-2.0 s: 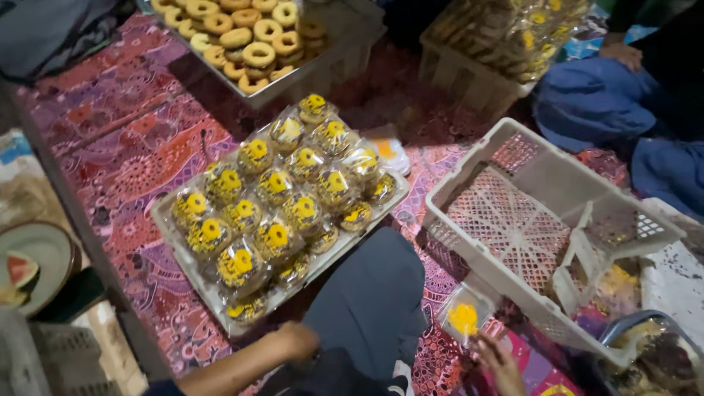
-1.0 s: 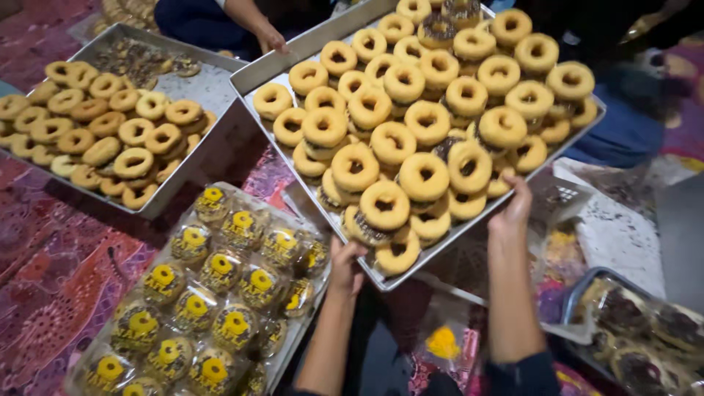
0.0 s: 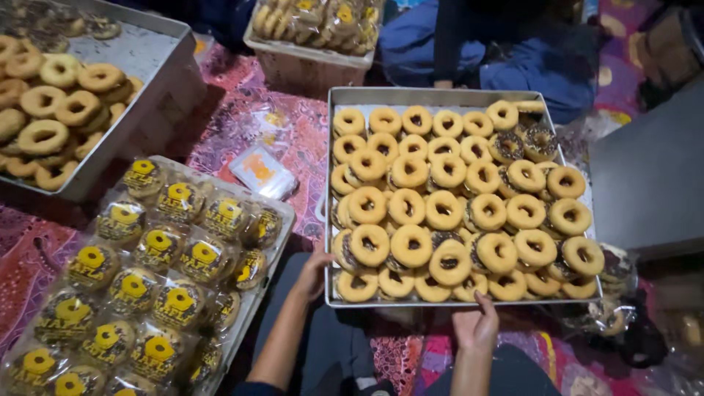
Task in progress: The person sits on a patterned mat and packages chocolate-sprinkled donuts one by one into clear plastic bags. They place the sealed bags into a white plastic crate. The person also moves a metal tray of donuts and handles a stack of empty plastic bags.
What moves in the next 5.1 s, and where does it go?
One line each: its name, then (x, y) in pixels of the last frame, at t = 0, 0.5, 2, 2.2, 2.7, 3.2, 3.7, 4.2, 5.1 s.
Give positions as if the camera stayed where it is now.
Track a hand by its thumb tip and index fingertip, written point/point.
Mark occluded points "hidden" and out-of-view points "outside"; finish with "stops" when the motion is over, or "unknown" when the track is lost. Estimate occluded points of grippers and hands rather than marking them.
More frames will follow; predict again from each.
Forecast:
thick pack of empty plastic bags: (262, 173) (262, 173) (262, 173) (262, 173) (262, 173) (262, 173) (262, 173) (267, 176) (286, 115)
left hand: (330, 258)/(340, 235) (314, 250)/(313, 239) outside/(331, 341) outside/(348, 374) (390, 327)/(387, 310) (368, 290)/(350, 267) (275, 148)/(242, 163) (267, 183)/(258, 195) (270, 103)/(260, 104)
right hand: (477, 298)/(476, 278) (459, 286)/(450, 275) outside/(521, 394) outside/(468, 367) (412, 360)/(418, 355) (474, 324)/(457, 318) (449, 310)/(438, 315) (449, 299)/(430, 297) (432, 298)/(424, 299)

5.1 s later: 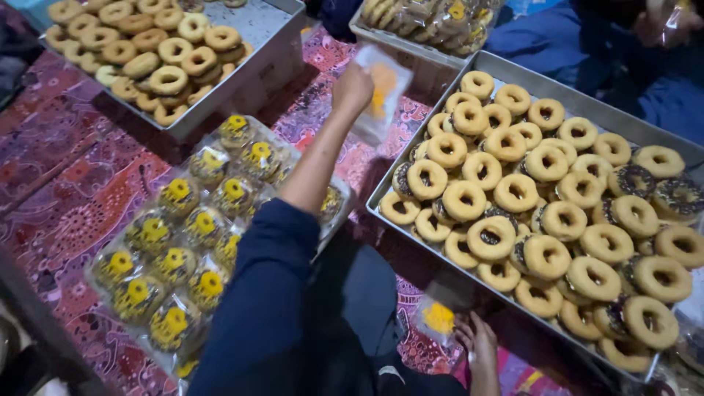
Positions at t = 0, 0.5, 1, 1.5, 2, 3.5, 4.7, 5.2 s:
thick pack of empty plastic bags: (377, 95) outside outside outside outside outside outside outside
left hand: (366, 76)/(357, 76) (329, 389)/(334, 379) outside/(294, 372) outside/(296, 373) (275, 392)/(291, 375) outside/(298, 369) outside/(304, 365) outside/(302, 362)
right hand: (475, 308)/(465, 307) (407, 362)/(405, 329) outside/(315, 356) (295, 392)/(304, 368) (314, 371)/(313, 380) outside outside outside

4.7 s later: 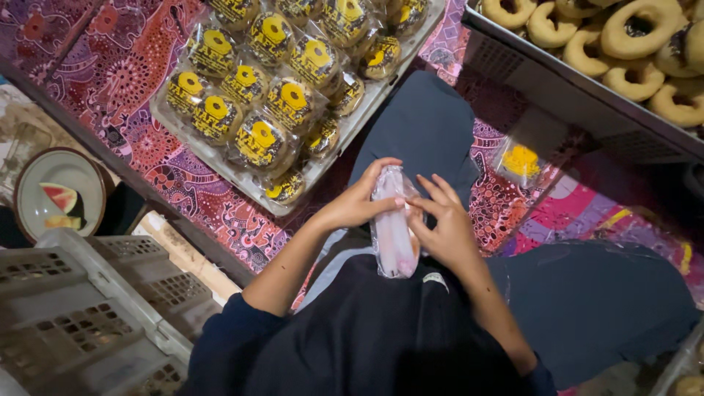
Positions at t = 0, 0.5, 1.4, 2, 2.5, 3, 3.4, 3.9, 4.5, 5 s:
thick pack of empty plastic bags: (394, 223) (394, 221) (394, 216) (405, 224) (400, 223) (401, 223) (401, 222) (396, 226) (375, 208) (396, 7)
thin stack of clear bags with orange logo: hidden hidden hidden hidden hidden hidden hidden hidden (448, 243) (558, 187)
left hand: (401, 202)/(399, 161) (398, 201)/(396, 161) (397, 194)/(393, 156) (408, 195)/(400, 162) (403, 197)/(397, 162) (402, 197)/(395, 164) (403, 195)/(394, 162) (400, 195)/(392, 166) (365, 178)/(368, 176) outside
right hand: (410, 215)/(409, 199) (405, 210)/(410, 197) (398, 204)/(409, 192) (411, 200)/(420, 196) (407, 206)/(412, 203) (406, 208)/(408, 204) (408, 204)/(412, 205) (403, 223)/(419, 217) (480, 235)/(489, 215) (589, 189)/(594, 171)

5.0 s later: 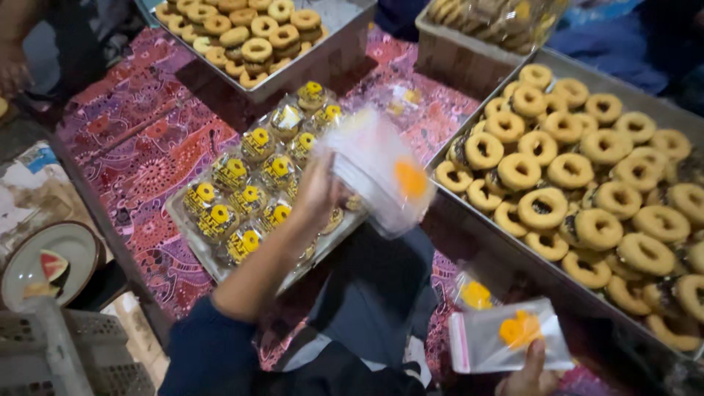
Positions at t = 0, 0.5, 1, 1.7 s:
thick pack of empty plastic bags: (380, 171) (434, 102) hidden hidden
thin stack of clear bags with orange logo: (509, 337) (495, 329) (393, 291) (382, 303)
left hand: (329, 155)/(341, 150) (414, 88)/(395, 82) (372, 262)/(386, 292) (363, 308)/(373, 298)
right hand: (534, 344)/(541, 327) (516, 335)/(505, 340) (409, 324)/(406, 311) (383, 295)/(391, 277)

